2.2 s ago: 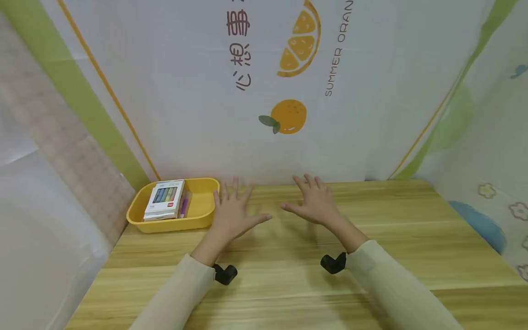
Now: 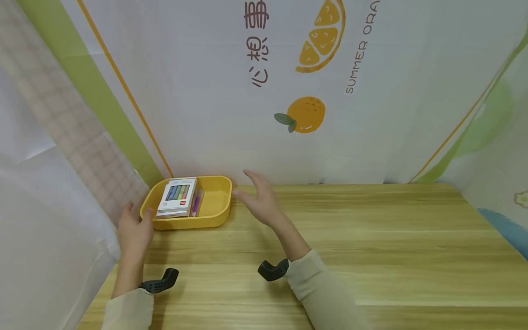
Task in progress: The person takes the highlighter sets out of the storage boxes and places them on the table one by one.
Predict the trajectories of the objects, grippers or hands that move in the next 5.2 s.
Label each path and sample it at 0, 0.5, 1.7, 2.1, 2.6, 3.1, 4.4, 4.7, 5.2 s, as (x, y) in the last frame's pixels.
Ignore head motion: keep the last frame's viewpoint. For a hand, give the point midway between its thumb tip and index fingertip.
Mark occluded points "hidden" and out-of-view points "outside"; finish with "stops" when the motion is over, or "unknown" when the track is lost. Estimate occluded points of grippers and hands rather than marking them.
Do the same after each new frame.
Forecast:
yellow plastic storage box: (187, 203) (187, 203) (189, 203) (188, 203) (191, 204) (197, 205) (206, 204) (209, 205) (214, 206)
white box of multicolored highlighters: (177, 194) (177, 194) (178, 196) (179, 196) (181, 197) (187, 197) (196, 196) (199, 196) (204, 197)
left hand: (132, 205) (141, 207) (142, 208) (141, 209) (145, 210) (149, 211) (155, 205) (157, 206) (163, 208)
right hand: (234, 181) (219, 197) (222, 197) (222, 200) (226, 201) (234, 199) (244, 197) (247, 197) (253, 197)

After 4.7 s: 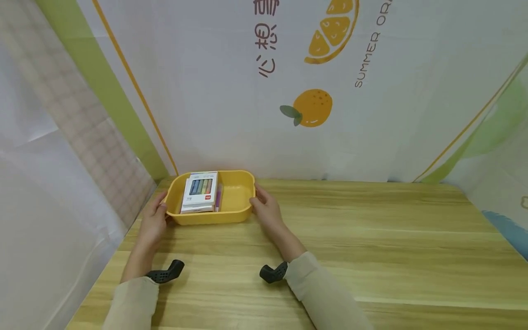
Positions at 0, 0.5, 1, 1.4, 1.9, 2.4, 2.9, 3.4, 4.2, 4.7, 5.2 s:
yellow plastic storage box: (210, 197) (216, 198) (222, 198) (230, 198) (240, 197) (252, 197) (265, 195) (276, 195) (279, 194) (281, 197) (284, 200)
white box of multicolored highlighters: (200, 188) (206, 189) (212, 189) (221, 189) (231, 189) (243, 188) (256, 186) (267, 185) (270, 184) (273, 188) (275, 192)
left hand: (158, 197) (164, 199) (170, 198) (180, 199) (192, 199) (204, 197) (219, 194) (229, 191) (233, 190) (235, 195) (237, 199)
right hand: (249, 191) (255, 191) (261, 191) (269, 191) (279, 190) (290, 190) (303, 189) (313, 188) (317, 188) (320, 191) (323, 196)

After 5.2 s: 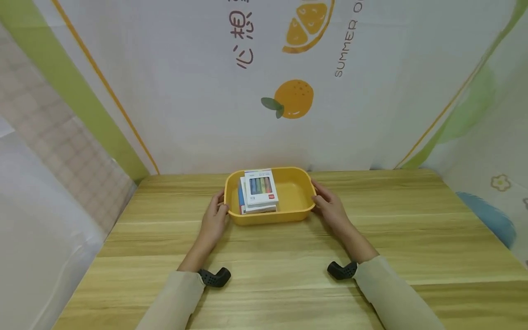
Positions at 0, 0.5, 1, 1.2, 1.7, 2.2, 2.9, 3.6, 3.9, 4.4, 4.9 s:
yellow plastic storage box: (270, 195) (271, 199) (273, 203) (274, 206) stops
white box of multicolored highlighters: (261, 187) (262, 191) (264, 195) (266, 198) stops
left hand: (222, 197) (223, 200) (225, 204) (225, 206) (225, 209) (225, 209) (225, 206) (226, 192) stops
right hand: (309, 188) (311, 192) (314, 196) (315, 198) (316, 200) (317, 200) (316, 201) (310, 175) (292, 167) (275, 184) (269, 189)

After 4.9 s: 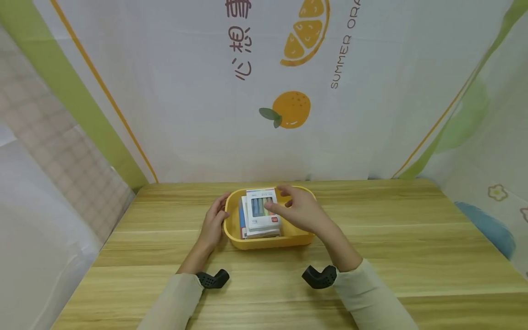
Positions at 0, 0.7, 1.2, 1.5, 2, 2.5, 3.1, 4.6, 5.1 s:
white box of multicolored highlighters: (262, 209) (262, 209) (262, 209) (264, 209) (264, 209) (264, 209) (264, 209) (268, 204) (271, 203)
right hand: (266, 197) (261, 201) (259, 204) (258, 207) (257, 208) (259, 207) (261, 205) (267, 199) (270, 197)

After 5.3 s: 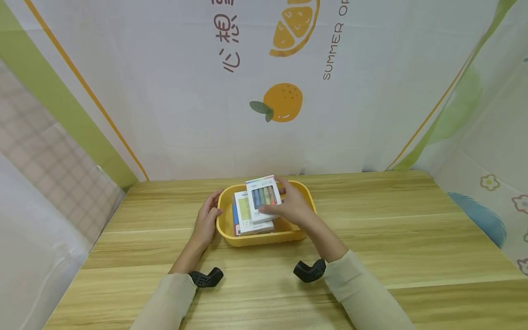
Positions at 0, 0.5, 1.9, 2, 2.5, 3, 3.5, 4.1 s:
white box of multicolored highlighters: (264, 199) (264, 199) (264, 197) (264, 197) (267, 195) (272, 190) (276, 188) (281, 184)
right hand: (263, 192) (262, 193) (264, 191) (264, 191) (267, 189) (273, 185) (277, 183) (282, 179)

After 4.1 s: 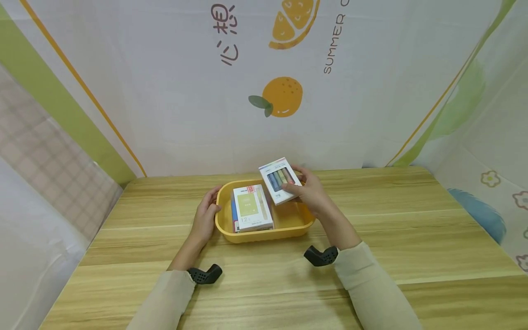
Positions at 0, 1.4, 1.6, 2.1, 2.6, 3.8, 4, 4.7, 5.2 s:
white box of multicolored highlighters: (280, 181) (292, 177) (291, 177) (295, 176) (299, 175) (307, 174) (308, 174) (310, 174) (313, 173)
right hand: (282, 176) (294, 172) (294, 172) (297, 172) (301, 170) (310, 169) (310, 169) (313, 169) (315, 169)

